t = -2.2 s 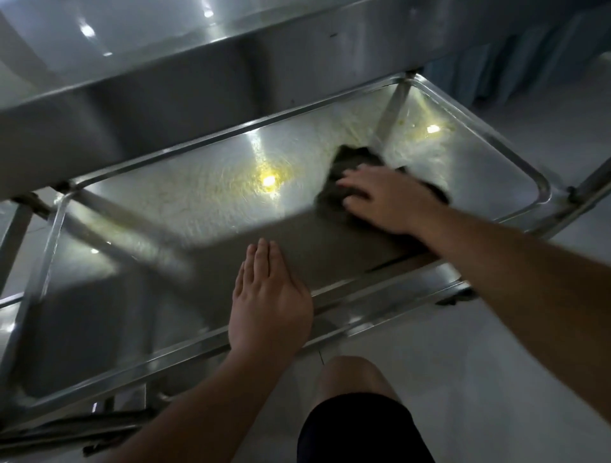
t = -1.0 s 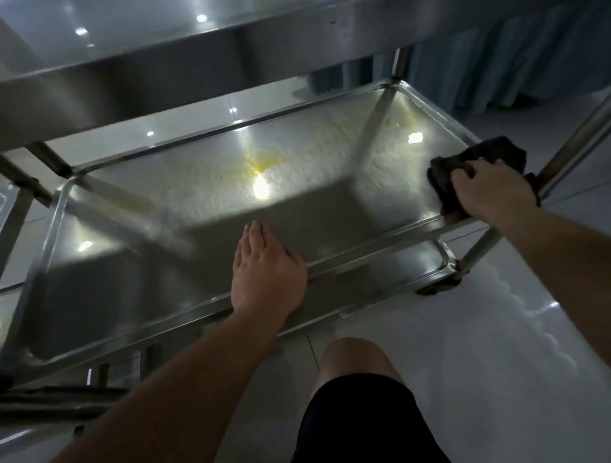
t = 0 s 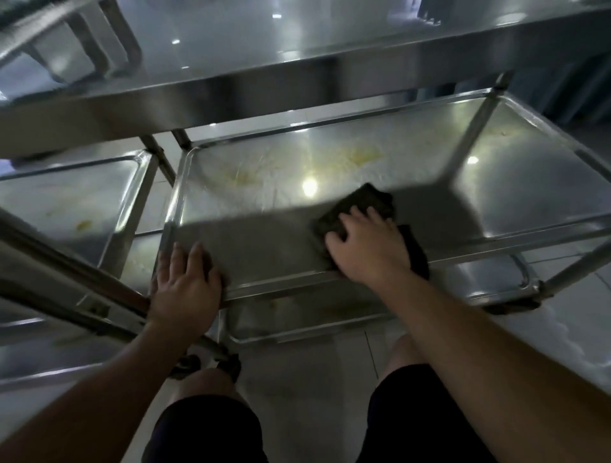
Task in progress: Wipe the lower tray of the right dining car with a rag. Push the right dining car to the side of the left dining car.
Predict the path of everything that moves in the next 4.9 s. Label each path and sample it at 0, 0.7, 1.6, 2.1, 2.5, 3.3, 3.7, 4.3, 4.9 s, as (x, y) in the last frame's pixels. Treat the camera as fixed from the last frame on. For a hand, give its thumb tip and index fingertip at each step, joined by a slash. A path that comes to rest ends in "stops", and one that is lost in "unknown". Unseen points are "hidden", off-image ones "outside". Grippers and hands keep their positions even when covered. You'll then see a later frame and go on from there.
dark cleaning rag: (365, 224) (383, 193) (290, 253) (383, 332) hidden hidden hidden hidden hidden
left hand: (212, 270)/(199, 248) (210, 266)/(192, 242) (214, 271)/(195, 245) (257, 369)/(233, 343) unknown
right hand: (332, 232)/(340, 218) (354, 190)/(369, 187) (263, 288)/(282, 257) (369, 350)/(393, 336) unknown

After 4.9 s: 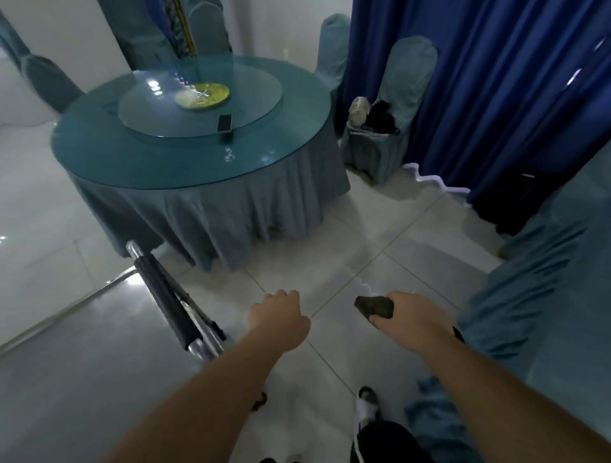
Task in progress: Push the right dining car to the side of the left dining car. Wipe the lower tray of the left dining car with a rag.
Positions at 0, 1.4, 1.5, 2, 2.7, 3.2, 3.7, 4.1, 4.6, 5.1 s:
dark cleaning rag: (381, 307) (175, 155) (163, 153) (98, 179) (23, 226) outside outside outside (34, 277) (103, 291)
left hand: (304, 314)/(295, 299) (141, 190)/(133, 196) (133, 191)/(123, 197) (82, 212)/(74, 225) (45, 259)/(43, 272) (15, 261)/(20, 273) (33, 271)/(42, 280) (38, 261)/(54, 270) (95, 243)/(103, 247) (148, 265)/(162, 266)
right hand: (369, 312)/(390, 318) (172, 161)/(183, 156) (159, 159)/(169, 155) (98, 182)/(103, 178) (28, 227)/(31, 222) outside outside outside (40, 268)/(30, 279) (109, 281)/(107, 294)

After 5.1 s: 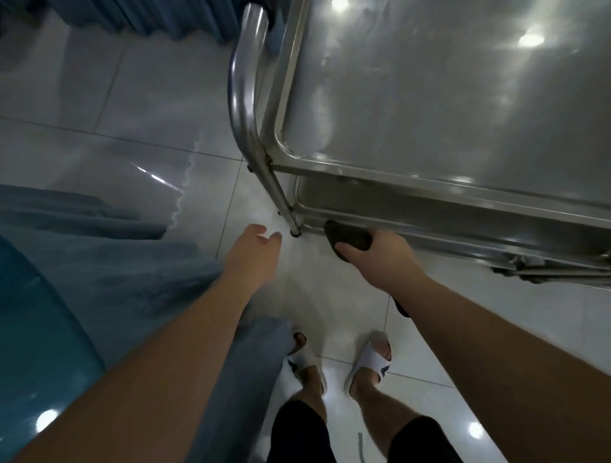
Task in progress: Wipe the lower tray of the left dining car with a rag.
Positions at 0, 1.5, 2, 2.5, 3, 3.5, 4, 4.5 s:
dark cleaning rag: (355, 241) (437, 175) (323, 186) (366, 130) (312, 183) (329, 126) (310, 188) (398, 205)
left hand: (273, 233)/(261, 226) (283, 184)/(280, 191) (282, 183)/(279, 192) (283, 185)/(279, 196) (284, 186)/(282, 198) (284, 190)/(279, 202) (284, 185)/(284, 199) (281, 187)/(280, 188)
right hand: (338, 244)/(354, 241) (419, 176)/(426, 163) (309, 198)/(309, 180) (349, 130)/(355, 127) (300, 191)/(296, 182) (311, 131)/(316, 117) (294, 204)/(283, 189) (381, 214)/(381, 192)

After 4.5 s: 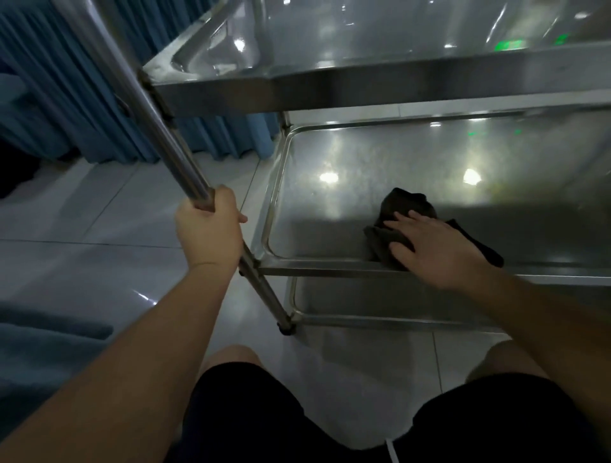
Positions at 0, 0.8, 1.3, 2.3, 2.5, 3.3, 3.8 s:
dark cleaning rag: (412, 227) (566, 227) (559, 237) outside outside outside outside
left hand: (221, 190)/(225, 199) (446, 234)/(432, 220) (492, 248)/(478, 232) (492, 250)/(475, 226) (496, 251)/(475, 226) (491, 251)/(473, 223) (498, 250)/(474, 223)
right hand: (391, 240)/(384, 220) (542, 233)/(530, 212) (534, 251)/(516, 231) outside outside outside outside

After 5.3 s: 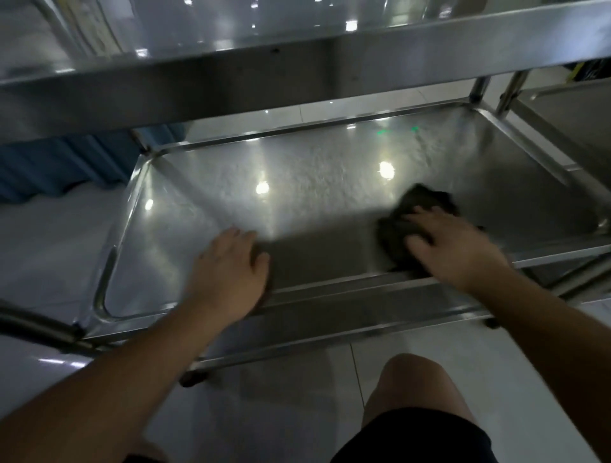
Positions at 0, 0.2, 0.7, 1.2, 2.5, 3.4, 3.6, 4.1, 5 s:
dark cleaning rag: (420, 224) (488, 202) (260, 230) (388, 171) (360, 248) (247, 294) (241, 308) (254, 361) (212, 335)
left hand: (260, 252)/(252, 232) (192, 265)/(177, 251) (195, 264)/(181, 247) (198, 266)/(177, 243) (194, 265)/(176, 240) (197, 266)/(184, 261) (194, 263)/(188, 254) (183, 371)/(194, 371) (161, 345)/(158, 350)
right hand: (410, 236)/(405, 216) (465, 193)/(474, 191) (240, 249)/(239, 228) (364, 164)/(381, 166) (334, 250)/(351, 232) (228, 319)/(233, 292) (227, 326)/(229, 306) (250, 375)/(252, 355) (194, 351)/(193, 334)

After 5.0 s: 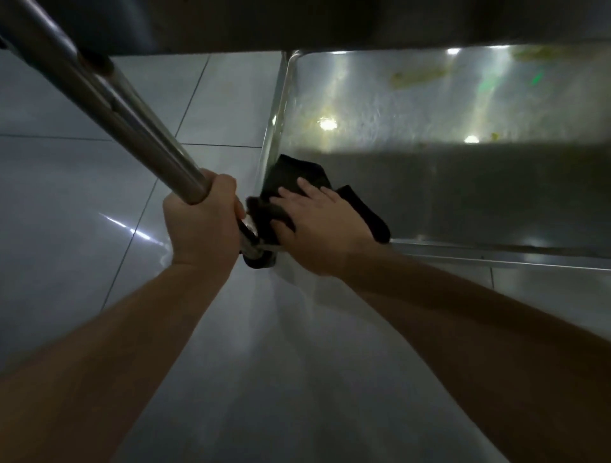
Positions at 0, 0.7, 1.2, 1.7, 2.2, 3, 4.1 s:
dark cleaning rag: (304, 200) (358, 171) (496, 164) (286, 135) (336, 170) (373, 205) outside
left hand: (230, 182)/(225, 187) (224, 184)/(221, 189) (225, 187)/(221, 197) (226, 191)/(220, 200) (226, 190)/(225, 202) (226, 189)/(215, 196) (546, 227)/(524, 216)
right hand: (275, 216)/(272, 194) (322, 173)/(336, 154) (465, 153)/(475, 145) (255, 146)/(265, 128) (309, 185)/(308, 161) (351, 227)/(342, 197) outside

